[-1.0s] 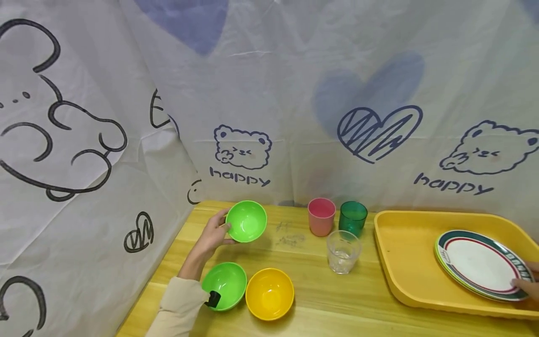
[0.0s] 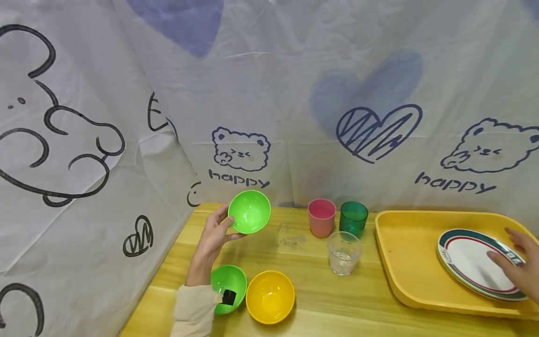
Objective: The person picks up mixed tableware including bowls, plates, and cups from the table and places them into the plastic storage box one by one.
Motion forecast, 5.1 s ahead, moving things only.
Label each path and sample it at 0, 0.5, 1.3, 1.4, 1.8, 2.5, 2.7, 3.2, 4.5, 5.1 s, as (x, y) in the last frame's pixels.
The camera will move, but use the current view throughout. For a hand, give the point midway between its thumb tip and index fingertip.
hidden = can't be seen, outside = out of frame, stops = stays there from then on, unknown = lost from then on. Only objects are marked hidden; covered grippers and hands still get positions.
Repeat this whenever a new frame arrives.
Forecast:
green plastic bowl: (249, 213) (257, 209) (262, 211) (265, 212) (273, 214) (288, 221) (292, 223) (306, 233) (330, 247) (335, 246)
left hand: (234, 207) (242, 204) (247, 205) (250, 206) (258, 207) (271, 213) (275, 214) (287, 222) (309, 233) (312, 235)
right hand: (485, 229) (468, 221) (434, 216) (428, 215) (412, 214) (379, 219) (370, 221) (350, 228) (339, 232) (343, 227)

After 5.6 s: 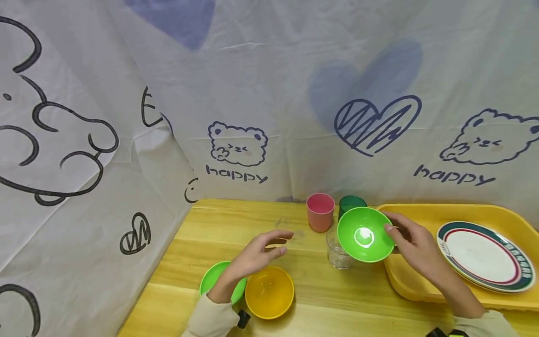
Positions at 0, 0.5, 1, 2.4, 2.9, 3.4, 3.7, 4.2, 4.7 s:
green plastic bowl: (366, 235) (402, 223) (408, 224) stops
green plastic bowl: (221, 285) (221, 285) (221, 285) (220, 277) (220, 252) (234, 231) (246, 223) (263, 214) (272, 212)
left hand: (288, 238) (257, 246) (241, 260) (228, 255) (220, 234) (226, 218) (234, 212) (248, 207) (255, 207)
right hand: (375, 216) (407, 207) (413, 205) (414, 219) (420, 211) (413, 204) (408, 205) (398, 204) (387, 200)

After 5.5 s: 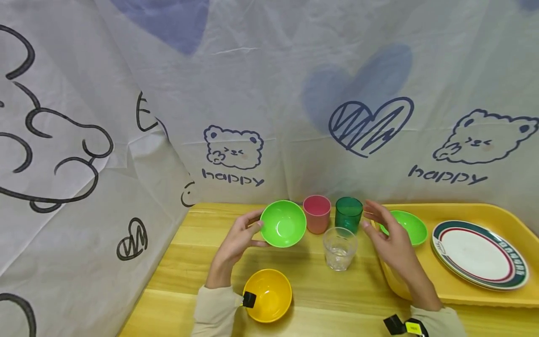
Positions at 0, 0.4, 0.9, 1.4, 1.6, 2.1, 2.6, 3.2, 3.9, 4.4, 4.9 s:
green plastic bowl: (283, 224) (292, 228) (300, 234) (308, 240) (311, 241) (312, 242) (334, 241) (372, 219) (406, 213) (407, 220) (405, 224)
yellow plastic bowl: (268, 296) (268, 296) (268, 296) (268, 296) (268, 296) (268, 296) (268, 296) (268, 296) (270, 299) (269, 279) (269, 256)
left hand: (265, 213) (274, 216) (281, 220) (290, 225) (291, 226) (293, 225) (291, 237) (274, 266) (273, 271) (267, 252) (263, 233)
right hand: (357, 208) (345, 212) (331, 220) (321, 225) (320, 226) (323, 224) (344, 222) (382, 205) (416, 199) (416, 207) (412, 206)

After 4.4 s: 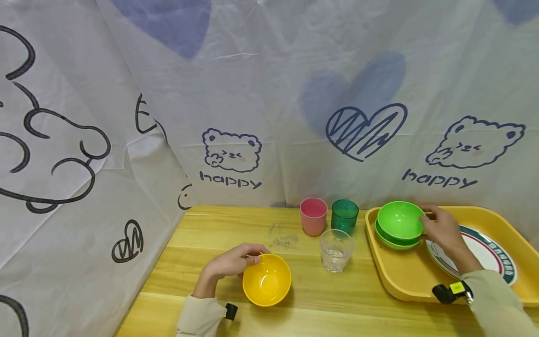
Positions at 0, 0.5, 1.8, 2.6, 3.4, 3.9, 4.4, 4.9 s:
yellow plastic bowl: (267, 280) (267, 257) (253, 229) (261, 219) (274, 220) (289, 225) (299, 230) (305, 233)
left hand: (265, 254) (261, 235) (241, 218) (247, 210) (257, 211) (271, 214) (280, 217) (286, 219)
right hand: (410, 209) (406, 208) (406, 206) (386, 200) (367, 203) (346, 208) (335, 212) (331, 214)

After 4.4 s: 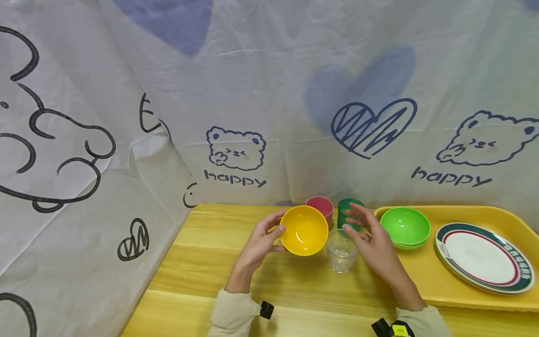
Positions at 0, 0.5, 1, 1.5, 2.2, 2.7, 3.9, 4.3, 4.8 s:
yellow plastic bowl: (303, 230) (310, 233) (316, 235) (316, 235) (323, 231) (357, 216) (405, 220) stops
left hand: (285, 217) (290, 218) (296, 220) (297, 220) (299, 215) (324, 233) (334, 240) stops
right hand: (341, 212) (336, 214) (329, 218) (326, 220) (335, 212) (371, 197) (413, 203) (415, 205) (415, 213)

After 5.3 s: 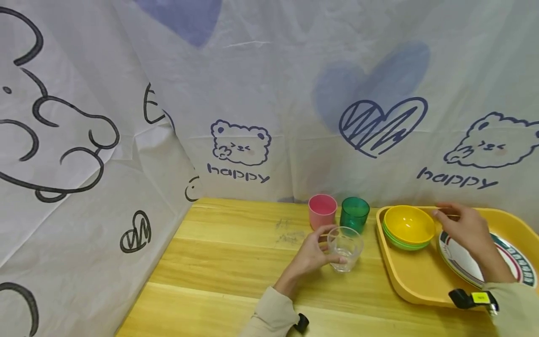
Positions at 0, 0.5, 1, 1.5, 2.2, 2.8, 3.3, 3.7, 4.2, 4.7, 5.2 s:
clear plastic cup: (344, 249) (340, 236) (334, 230) (331, 224) (330, 224) (337, 230) (342, 231) (358, 229) (400, 225) (420, 237) (436, 247)
left hand: (336, 238) (330, 227) (322, 222) (318, 218) (316, 219) (322, 225) (324, 226) (320, 221) (319, 209) (316, 205) (316, 203)
right hand: (424, 206) (408, 203) (396, 200) (368, 206) (344, 217) (332, 225) (335, 227) (351, 223) (387, 214) (406, 226) (421, 241)

